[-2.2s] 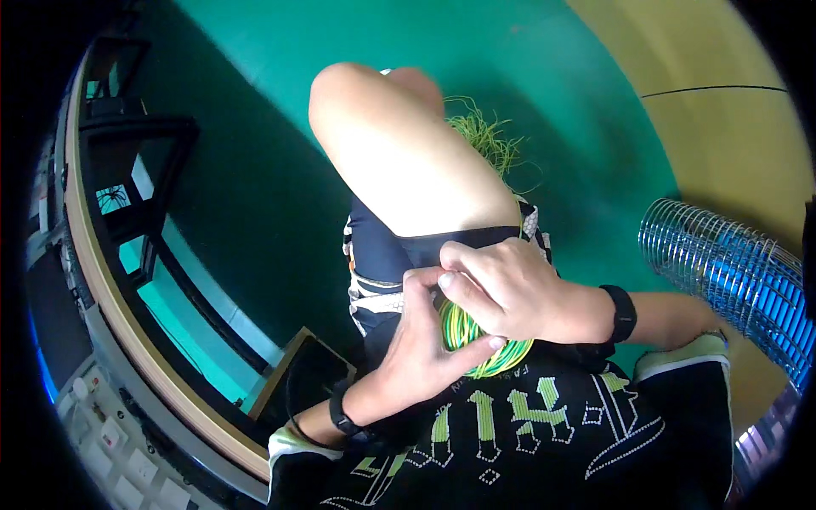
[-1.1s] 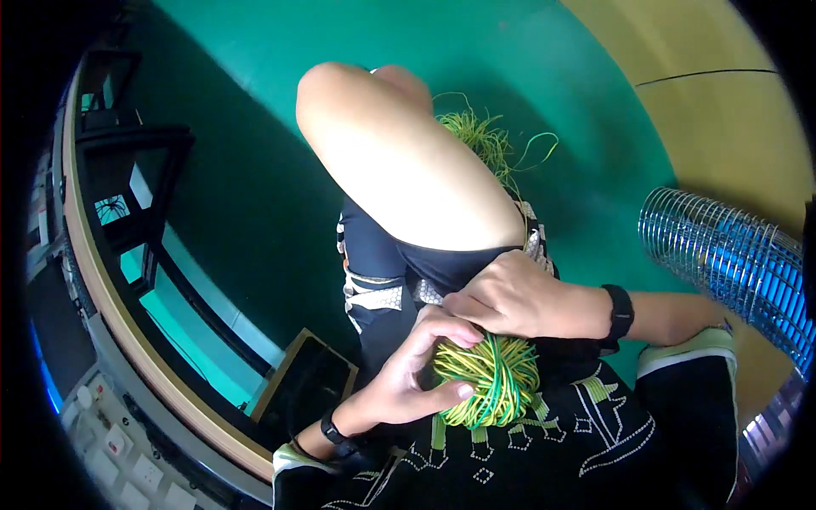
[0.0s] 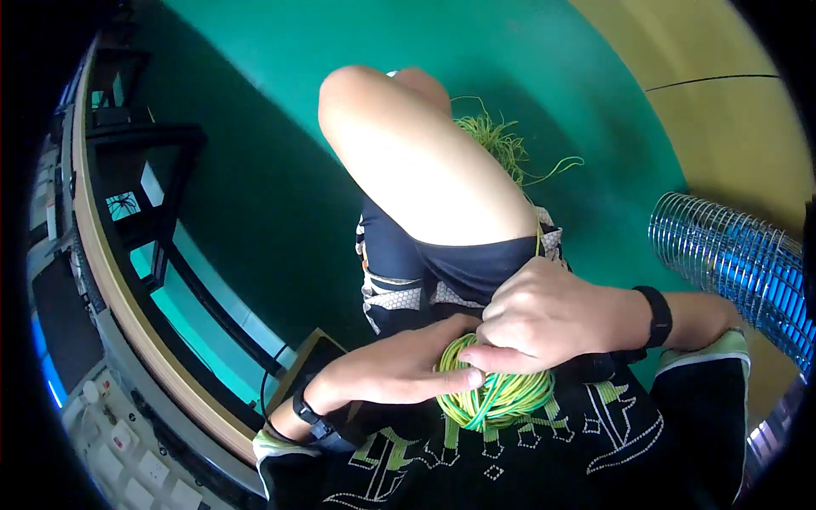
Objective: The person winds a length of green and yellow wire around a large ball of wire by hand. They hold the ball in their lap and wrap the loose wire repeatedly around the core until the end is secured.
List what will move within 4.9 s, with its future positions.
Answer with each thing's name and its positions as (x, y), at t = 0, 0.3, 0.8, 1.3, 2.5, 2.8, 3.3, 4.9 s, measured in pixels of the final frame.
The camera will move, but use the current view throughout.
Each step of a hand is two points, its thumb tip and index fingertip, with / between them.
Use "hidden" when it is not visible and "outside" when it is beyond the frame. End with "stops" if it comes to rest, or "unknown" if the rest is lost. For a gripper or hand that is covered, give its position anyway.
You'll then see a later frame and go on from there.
ball of green and yellow wire: (497, 386) (497, 372) (488, 327) (489, 332) (481, 339) (484, 352) (495, 385) (483, 337)
loose tangled green and yellow wire: (495, 148) (498, 150) (494, 146) (492, 148) (501, 152) (505, 156) (520, 171) (514, 160)
left hand: (485, 385)/(487, 338) (477, 383)/(488, 313) (473, 362)/(494, 294) (469, 369)/(496, 315) (497, 344)/(485, 290) (493, 358)/(496, 317) (487, 380)/(482, 328) (479, 320)/(474, 280)
right hand: (468, 355)/(511, 336) (468, 329)/(509, 325) (510, 346)/(548, 302) (525, 359)/(554, 306) (489, 324)/(496, 295) (507, 320)/(527, 278) (510, 370)/(527, 330) (492, 299)/(509, 285)

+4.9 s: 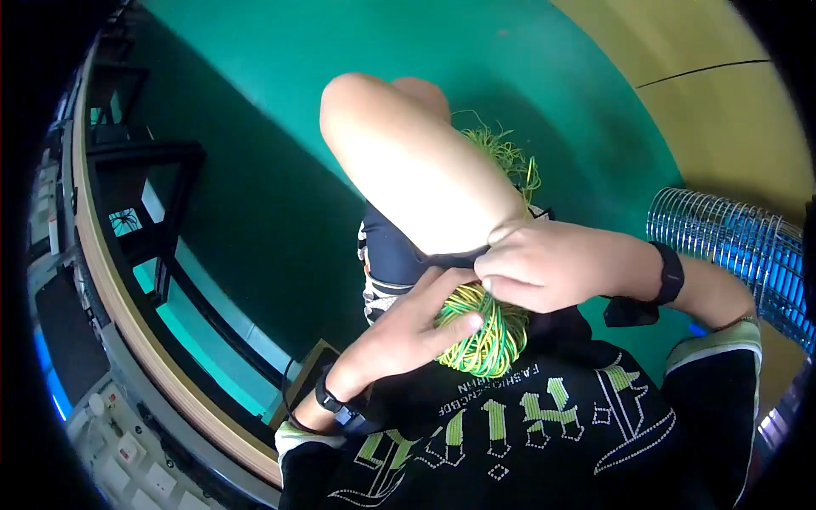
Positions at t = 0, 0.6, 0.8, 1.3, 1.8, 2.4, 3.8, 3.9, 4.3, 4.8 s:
ball of green and yellow wire: (483, 331) (514, 328) (519, 312) (503, 323) (519, 321) (509, 321) (503, 328) (498, 334) (501, 328) (504, 326)
loose tangled green and yellow wire: (504, 159) (518, 158) (518, 158) (518, 158) (518, 158) (518, 158) (536, 190) (551, 207) (553, 217) (532, 218)
left hand: (479, 315)/(473, 278) (505, 355)/(512, 288) (513, 353)/(519, 285) (510, 346)/(509, 274) (521, 337)/(520, 280) (481, 330)/(460, 289) (488, 371)/(502, 286) (481, 377)/(501, 297) (511, 359)/(503, 277) (512, 338)/(493, 269)
right hand: (490, 294)/(506, 281) (539, 332)/(531, 316) (541, 343)/(532, 278) (533, 345)/(519, 286) (533, 297)/(532, 321) (531, 347)/(535, 280) (528, 283)/(536, 287) (529, 303)/(527, 303) (532, 343)/(523, 279) (539, 317)/(534, 286)

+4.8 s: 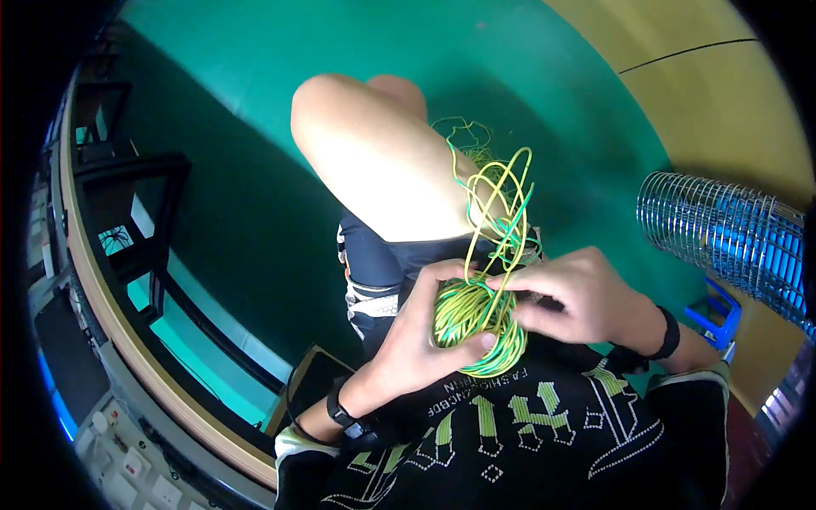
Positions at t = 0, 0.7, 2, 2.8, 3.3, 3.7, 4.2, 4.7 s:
ball of green and yellow wire: (479, 326) (465, 326) (475, 337) (480, 336) (461, 327) (466, 326) (468, 322) (458, 324)
loose tangled green and yellow wire: (497, 214) (474, 208) (492, 246) (451, 207) (487, 238) (573, 203) (533, 202) (506, 158)
left hand: (488, 339)/(465, 269) (465, 338)/(433, 263) (473, 332)/(472, 315) (479, 309)/(473, 289) (422, 294)/(431, 293) (414, 293)/(428, 297) (413, 288)/(431, 292) (404, 287)/(420, 295)
right hand: (515, 316)/(508, 284) (501, 258)/(513, 233) (523, 310)/(551, 274) (495, 281)/(472, 255) (599, 242)/(623, 229) (737, 131)/(730, 137) (518, 247)/(528, 220) (654, 133)/(657, 146)

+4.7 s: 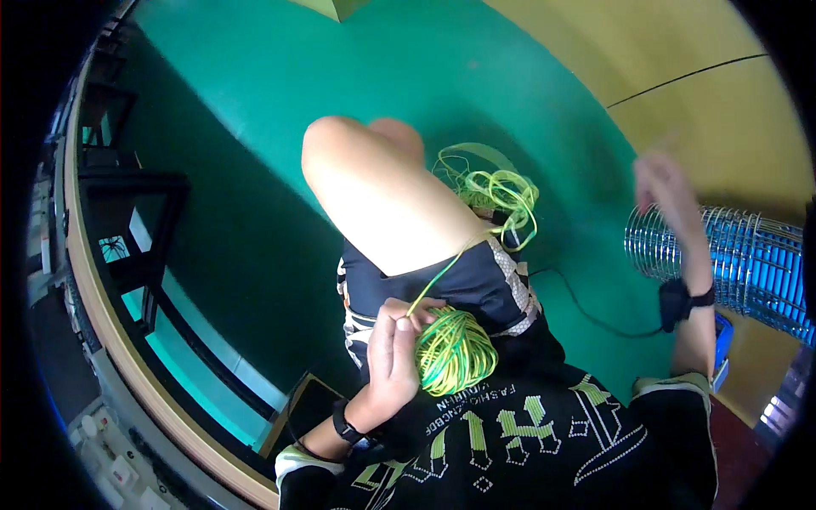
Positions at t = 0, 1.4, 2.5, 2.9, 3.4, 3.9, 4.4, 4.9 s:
ball of green and yellow wire: (454, 351) (466, 351) (458, 352) (467, 343) (454, 348) (454, 351) (445, 348) (472, 299)
loose tangled green and yellow wire: (502, 201) (533, 153) (524, 192) (550, 155) (561, 190) (499, 193) (497, 186) (497, 186)
left hand: (406, 316)/(420, 323) (454, 326)/(463, 317) (426, 314)/(437, 307) (418, 309)/(431, 307) (402, 320)/(413, 320) (408, 325)/(422, 320) (424, 342)/(438, 311) (457, 299)/(450, 238)
right hand: (641, 174)/(642, 186) (610, 126)/(616, 134) (630, 101)/(642, 119) (731, 75)/(719, 70) (760, 143)/(755, 145) (533, 331)/(530, 302) (471, 338)/(464, 285) (486, 356)/(465, 218)

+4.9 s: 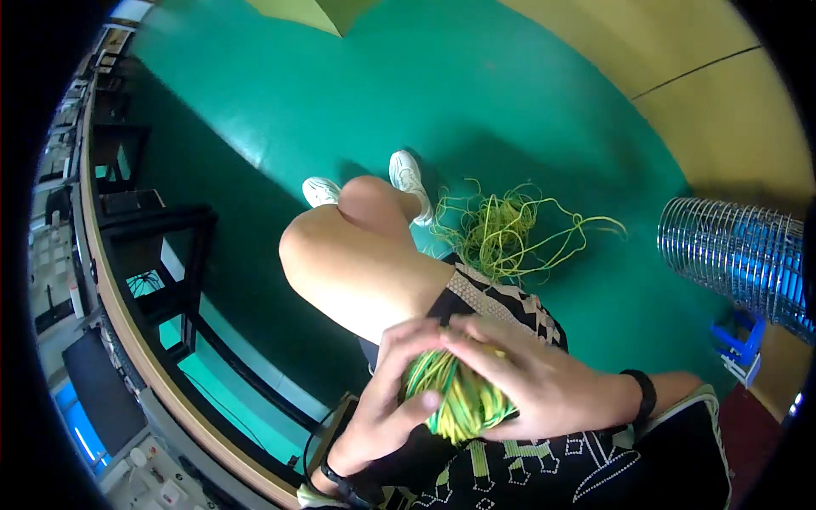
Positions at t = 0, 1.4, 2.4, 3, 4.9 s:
ball of green and yellow wire: (459, 393) (783, 146) (579, 220) (442, 300) (431, 200)
loose tangled green and yellow wire: (500, 232) (479, 131) (363, 164) (360, 197) (296, 306)
left hand: (444, 394)/(440, 329) (466, 170)/(489, 162) (363, 205)/(339, 132) (429, 271)/(324, 148) (286, 369)/(288, 357)

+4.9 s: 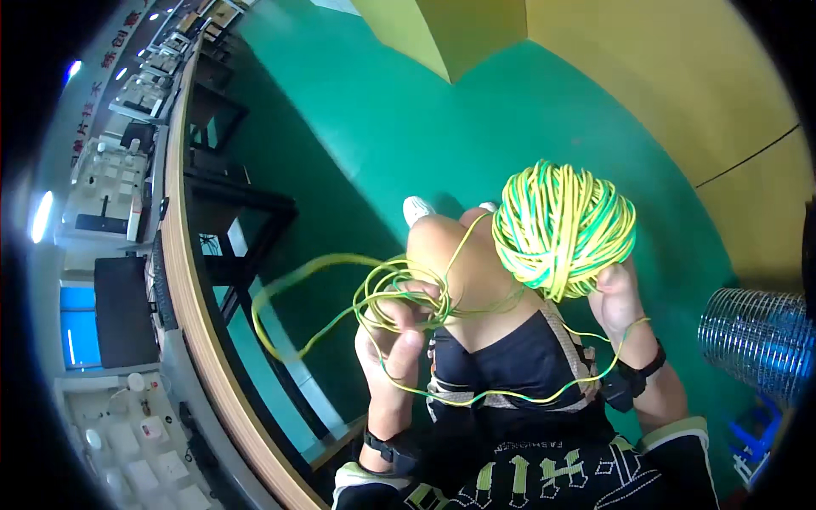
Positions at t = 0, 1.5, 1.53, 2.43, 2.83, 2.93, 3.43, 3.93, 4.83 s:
ball of green and yellow wire: (564, 231) hidden hidden (591, 336) (533, 362) (533, 361) (559, 382) (610, 333) (555, 323)
loose tangled green and yellow wire: (405, 297) (463, 319) (465, 317) (458, 309) (468, 311) (464, 313) (471, 321) (496, 348) (476, 341)
left hand: (418, 330)/(414, 324) (427, 331)/(435, 294) (436, 334)/(436, 293) (419, 296)/(428, 296) (444, 299)/(448, 298) (445, 301)/(447, 300) (488, 308)/(473, 304) (475, 349)/(486, 333) (515, 347)/(511, 287)

